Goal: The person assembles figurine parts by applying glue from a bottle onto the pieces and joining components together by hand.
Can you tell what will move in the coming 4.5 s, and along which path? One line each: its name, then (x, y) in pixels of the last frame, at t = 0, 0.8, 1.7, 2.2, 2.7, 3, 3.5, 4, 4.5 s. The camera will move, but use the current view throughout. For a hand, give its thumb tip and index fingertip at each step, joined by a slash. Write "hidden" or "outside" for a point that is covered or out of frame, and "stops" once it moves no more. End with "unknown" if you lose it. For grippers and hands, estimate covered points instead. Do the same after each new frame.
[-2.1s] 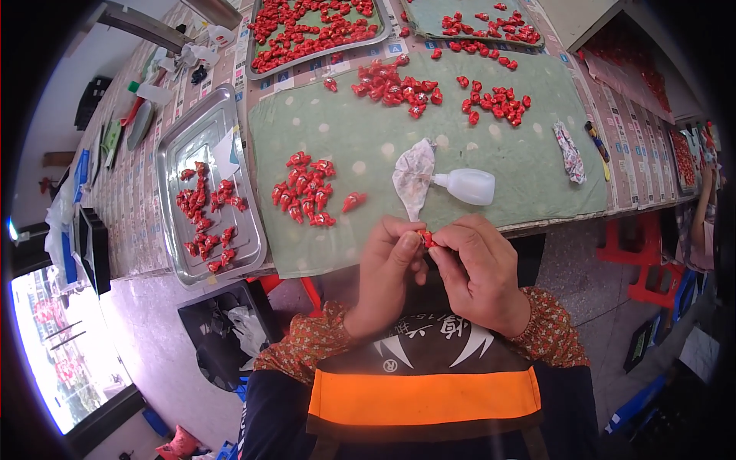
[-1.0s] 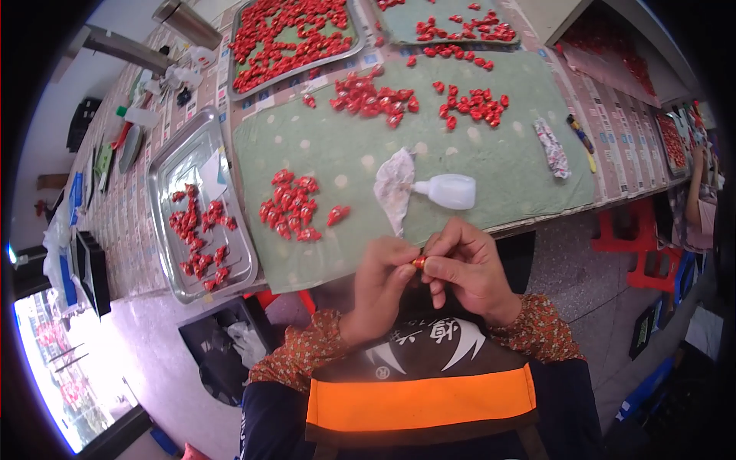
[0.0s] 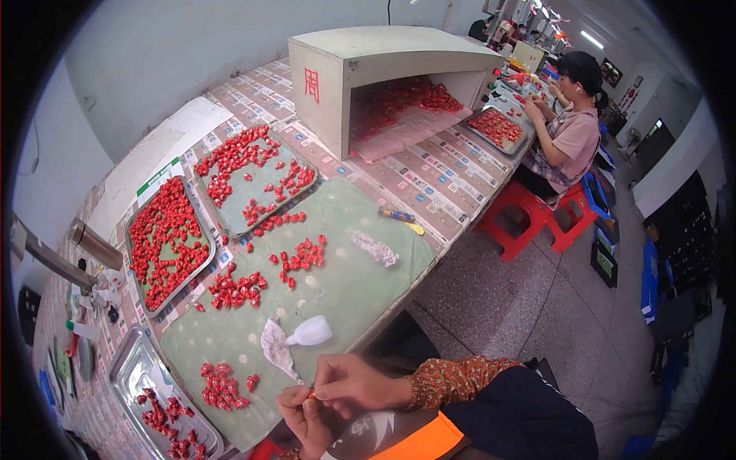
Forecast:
assembled red figurine: (312, 394) (306, 396) (302, 394) (300, 393) (299, 404) (309, 390) (271, 387) (238, 381) (238, 381)
left hand: (307, 401)/(301, 397) (300, 401)/(295, 398) (297, 401)/(291, 396) (297, 399)/(292, 395) (294, 410)/(289, 405) (304, 397)/(298, 389) (243, 386)/(236, 382) (211, 399)/(214, 386) outside
right hand: (318, 392)/(326, 391) (308, 391)/(318, 389) (304, 389)/(312, 388) (302, 387)/(311, 387) (304, 398)/(309, 396) (310, 385)/(318, 384) (299, 383)/(296, 382) (304, 337)/(300, 334) (330, 322)/(324, 315)

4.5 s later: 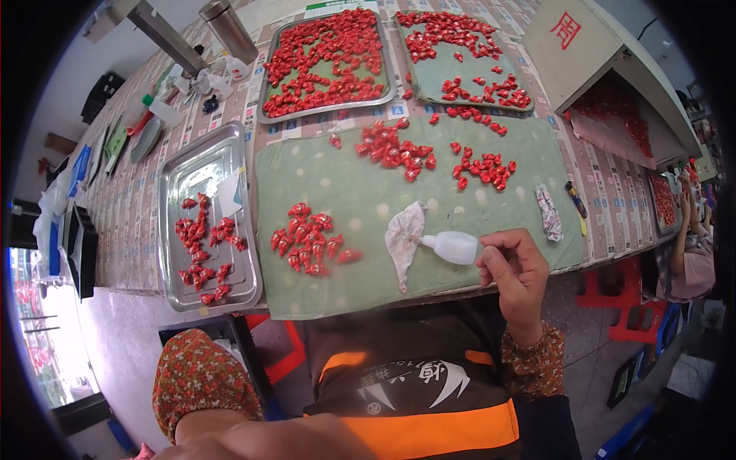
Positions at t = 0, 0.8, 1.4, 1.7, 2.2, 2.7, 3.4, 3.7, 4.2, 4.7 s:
white plastic glue bottle: (455, 247) (452, 245) (450, 244) (446, 245) (449, 244) (449, 244) (456, 250) (469, 248) (472, 285) (460, 321)
red figurine body piece: (336, 141) (336, 141) (336, 141) (336, 141) (336, 141) (336, 141) (346, 160) (351, 170) (387, 259) (395, 279)
left hand: (255, 391)/(268, 380) (277, 406)/(283, 391) (244, 416)/(238, 404) (246, 409)/(237, 396) (237, 388)/(216, 378) (254, 152)/(265, 152) (334, 140)/(323, 132) (346, 170)/(353, 165) (372, 255)/(393, 256) (383, 275)/(396, 275)
right hand: (489, 252)/(488, 241) (460, 257)/(460, 231) (452, 260)/(451, 224) (451, 259)/(450, 222) (449, 259)/(448, 224) (451, 256)/(452, 226) (455, 256)/(460, 227) (462, 257)/(472, 226) (460, 297)/(468, 262) (445, 326)/(455, 299)

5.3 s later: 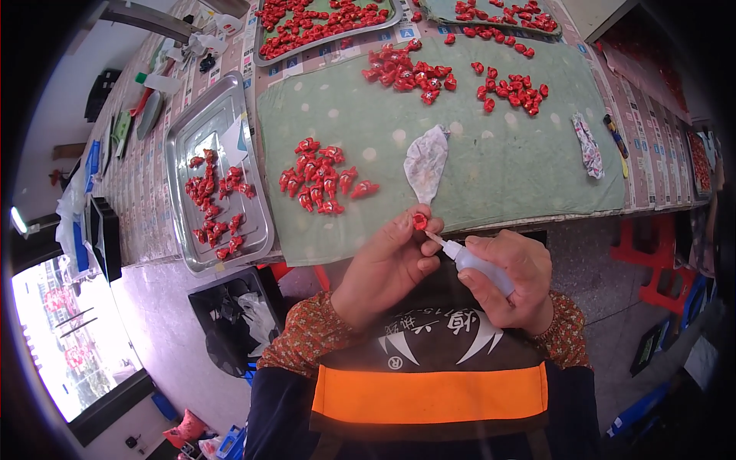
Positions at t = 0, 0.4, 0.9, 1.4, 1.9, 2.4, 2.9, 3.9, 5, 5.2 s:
white plastic glue bottle: (483, 270) (482, 268) (482, 266) (484, 266) (481, 268) (482, 266) (490, 202) (481, 186) stops
red figurine body piece: (420, 221) (421, 225) (423, 225) (420, 225) (414, 221) (415, 221) (388, 204) (402, 201) (425, 220) (424, 226)
small red figurine part: (489, 105) (489, 105) (489, 105) (489, 105) (489, 105) (489, 105) (489, 105) (491, 103) (434, 224) (432, 230)
left hand: (403, 218)/(423, 216) (405, 219)/(426, 215) (406, 220)/(422, 220) (405, 221)/(417, 223) (402, 220)/(405, 212) (403, 223)/(405, 210) (371, 204)/(383, 194) (381, 197)/(396, 191) (414, 223)/(418, 215) (417, 230)/(415, 223)
right hand: (467, 273)/(476, 246) (467, 270)/(476, 243) (469, 268)/(478, 241) (466, 268)/(478, 241) (465, 270)/(476, 245) (464, 271)/(477, 244) (476, 205)/(488, 183) (496, 110)/(502, 104) (444, 231)/(448, 222) (441, 237)/(443, 228)

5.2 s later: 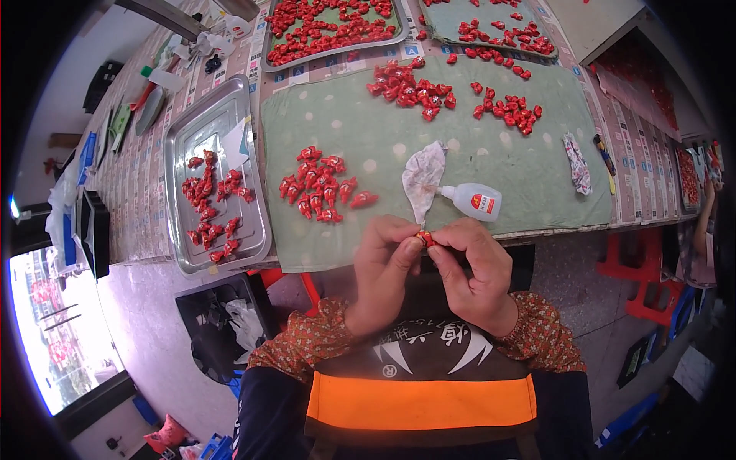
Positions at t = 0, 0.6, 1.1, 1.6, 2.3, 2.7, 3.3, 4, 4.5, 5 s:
white plastic glue bottle: (475, 201) (475, 201) (475, 201) (475, 201) (475, 201) (475, 201) (475, 201) (466, 198) (467, 198) (502, 234)
red figurine body piece: (421, 237) (426, 245) (432, 256) (433, 259) (435, 259) (434, 258) (401, 215) hidden hidden (353, 175)
small red figurine part: (429, 240) (437, 246) hidden hidden hidden hidden (410, 219) hidden hidden (363, 179)
red figurine body piece: (430, 113) (430, 113) (430, 113) (430, 113) (430, 113) (430, 113) (430, 113) (431, 109) (432, 106) (417, 189)
left hand: (414, 241)/(412, 234) (417, 251)/(417, 237) (420, 264)/(422, 254) (424, 267)/(423, 257) (424, 268)/(426, 257) (424, 266)/(426, 256) (391, 219)/(386, 208) (424, 125)/(422, 109) (435, 119)/(438, 103) (401, 186)/(419, 178)
right hand: (437, 247)/(440, 239) (447, 250)/(448, 237) (446, 259)/(449, 255) (444, 261)/(450, 257) (446, 259)/(451, 257) (446, 259)/(451, 257) (434, 235)/(430, 223) (483, 212)/(485, 193) (476, 212)/(475, 178) (488, 240)/(494, 207)

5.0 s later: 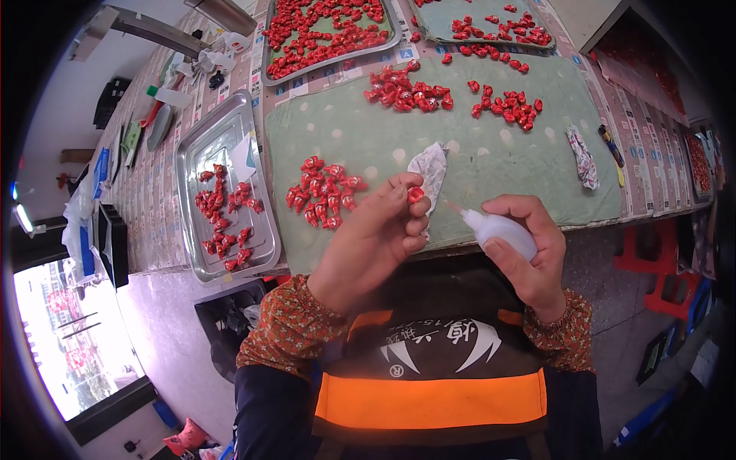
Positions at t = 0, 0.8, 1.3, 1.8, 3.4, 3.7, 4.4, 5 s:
white plastic glue bottle: (503, 235) (484, 268) (478, 271) (475, 271) (478, 266) (483, 257) (493, 236) (472, 208)
red figurine body piece: (415, 194) (403, 221) (412, 229) (414, 232) (414, 228) (413, 229) (406, 225) (388, 215)
left hand: (399, 192)/(417, 183) (384, 212)/(409, 218) (392, 216)/(416, 226) (397, 225)/(422, 227) (400, 226)/(413, 219) (399, 227)/(411, 215) (389, 219)/(409, 214) (367, 210)/(385, 205)
right hand: (488, 242)/(493, 208) (465, 275)/(475, 243) (460, 276)/(466, 250) (458, 274)/(463, 251) (462, 270)/(470, 246) unknown

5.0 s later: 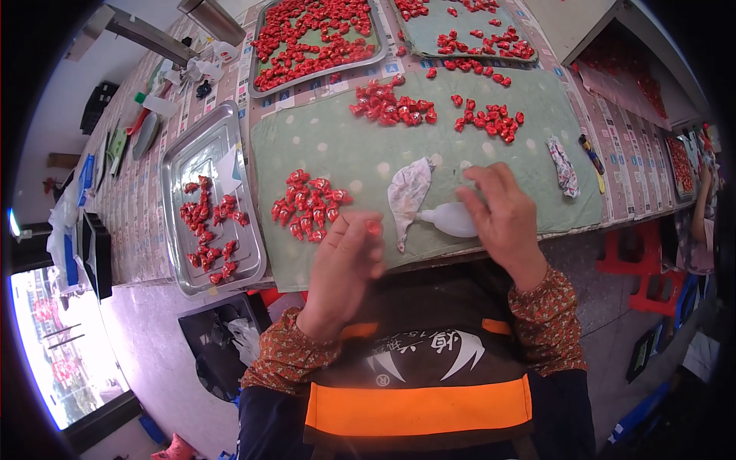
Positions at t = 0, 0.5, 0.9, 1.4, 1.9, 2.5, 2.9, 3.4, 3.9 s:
red figurine body piece: (374, 228) (423, 239) (427, 239) (428, 234) (430, 233) (407, 245) (421, 242) (422, 236) (425, 236)
left hand: (353, 223)/(371, 218) (407, 235)/(423, 234) (415, 232)/(428, 237) (415, 224)/(426, 235) (421, 224)/(430, 235) (394, 237)/(412, 239) (411, 235)/(425, 238) (410, 227)/(421, 235) (412, 228)/(423, 234)
right hand: (464, 192)/(471, 179) (501, 135)/(492, 122) (506, 132)/(498, 122) (513, 125)/(509, 117) (519, 128)/(510, 118) (533, 147)/(531, 138) (531, 149)/(528, 139) (531, 157)/(532, 150) (534, 163)/(538, 160)

